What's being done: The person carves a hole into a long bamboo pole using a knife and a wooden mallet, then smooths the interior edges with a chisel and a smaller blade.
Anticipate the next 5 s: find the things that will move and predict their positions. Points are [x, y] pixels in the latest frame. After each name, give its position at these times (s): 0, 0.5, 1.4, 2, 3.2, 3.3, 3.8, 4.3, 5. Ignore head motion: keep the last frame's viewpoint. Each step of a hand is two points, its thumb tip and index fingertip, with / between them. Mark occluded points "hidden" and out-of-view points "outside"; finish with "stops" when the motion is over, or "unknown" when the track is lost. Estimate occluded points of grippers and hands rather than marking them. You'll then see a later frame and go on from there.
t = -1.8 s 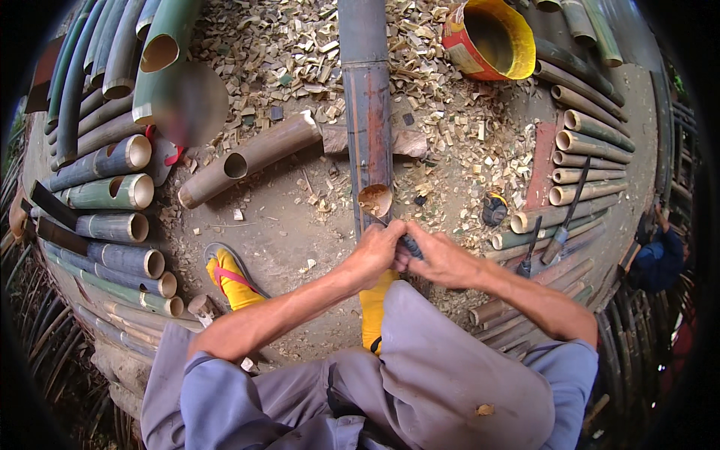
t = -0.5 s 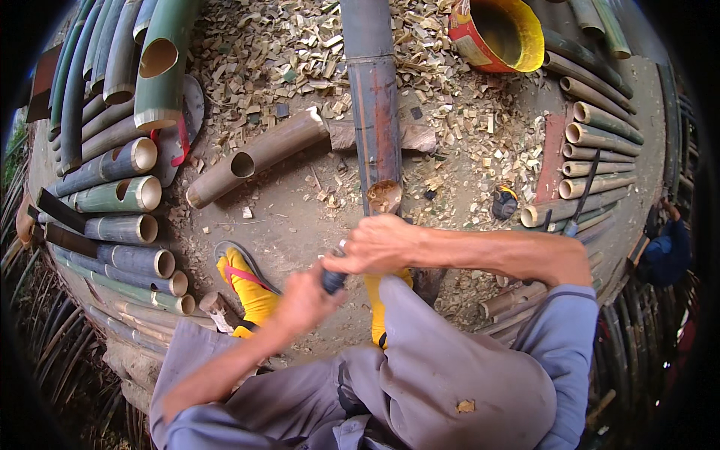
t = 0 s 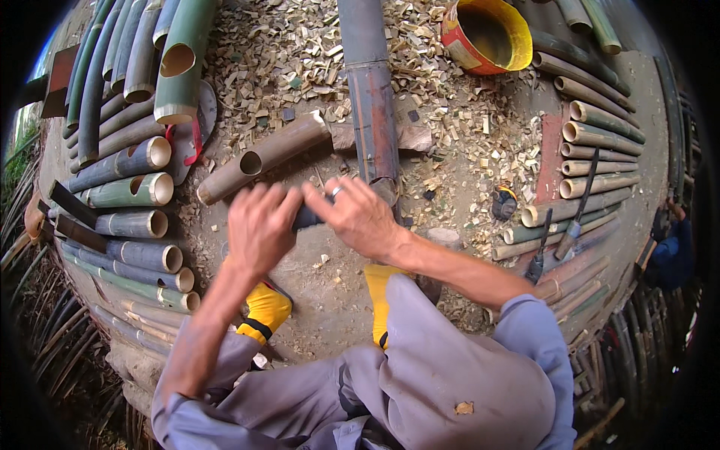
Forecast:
curved knife with black wrapped handle: [308, 214] [320, 196] [524, 166] stops
straight chisel with black wrapped handle: [538, 258] [538, 258] [538, 269] [501, 271] [448, 211] [448, 209] [441, 191] [462, 218] [427, 220]
left hand: [294, 214]/[298, 198] [307, 230]/[301, 207] [396, 264]/[400, 248] [452, 264]/[485, 248] [455, 212]/[448, 186] [456, 210]/[447, 187] [437, 190]/[431, 177] [454, 230]/[460, 204] [433, 223]/[432, 203]
right hand: [332, 208]/[316, 188] [382, 226]/[413, 170] [529, 215]/[554, 204] [489, 275]/[508, 259] [462, 221]/[464, 192] [462, 218]/[463, 189] [546, 208]/[535, 128] [594, 199]/[582, 144] [483, 246]/[451, 196]

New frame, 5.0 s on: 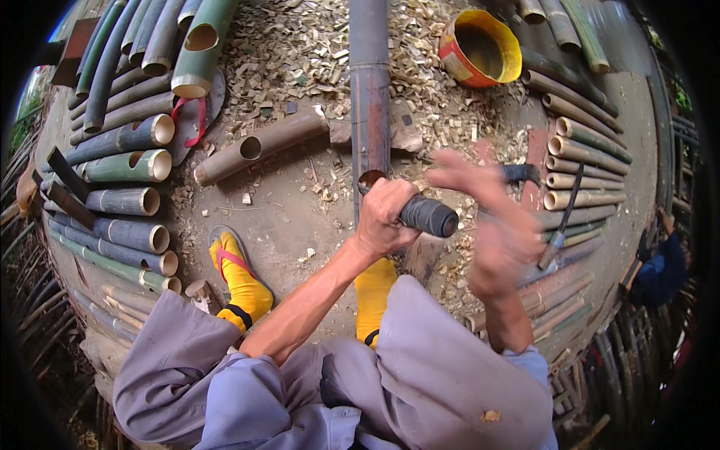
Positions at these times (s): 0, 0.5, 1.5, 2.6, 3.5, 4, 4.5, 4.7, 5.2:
straight chisel with black wrapped handle: [416, 210] [439, 195] [326, 186] [325, 195] [335, 217] [324, 208] [314, 200] [382, 245] [487, 295]
left hand: [421, 218]/[421, 196] [433, 206]/[435, 184] [357, 179]/[330, 164] [349, 194]/[329, 175] [356, 229]/[345, 198] [372, 217]/[366, 190] [343, 209]/[330, 185] [390, 245]/[398, 222] [325, 191]/[331, 150]
right hand: [468, 212]/[440, 172] [496, 197]/[489, 169] [383, 160]/[356, 125] [355, 161]/[350, 135] [275, 367]/[244, 350] [288, 247]/[293, 212] [411, 197]/[404, 168] [452, 228]/[439, 215] [494, 280]/[506, 270]

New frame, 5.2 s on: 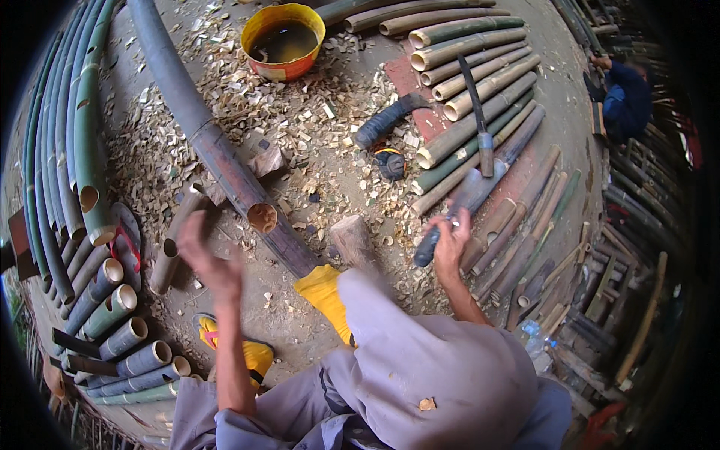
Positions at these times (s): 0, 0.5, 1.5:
straight chisel with black wrapped handle: [434, 238] [452, 254] [452, 246]
short brown bamboo tube with side hole: [174, 242] [168, 218] hidden
left hand: [230, 249]/[205, 220] [191, 262]/[173, 245] [206, 277]/[196, 260]
right hand: [437, 220]/[444, 203] [459, 237]/[470, 230] [466, 224]/[477, 206]

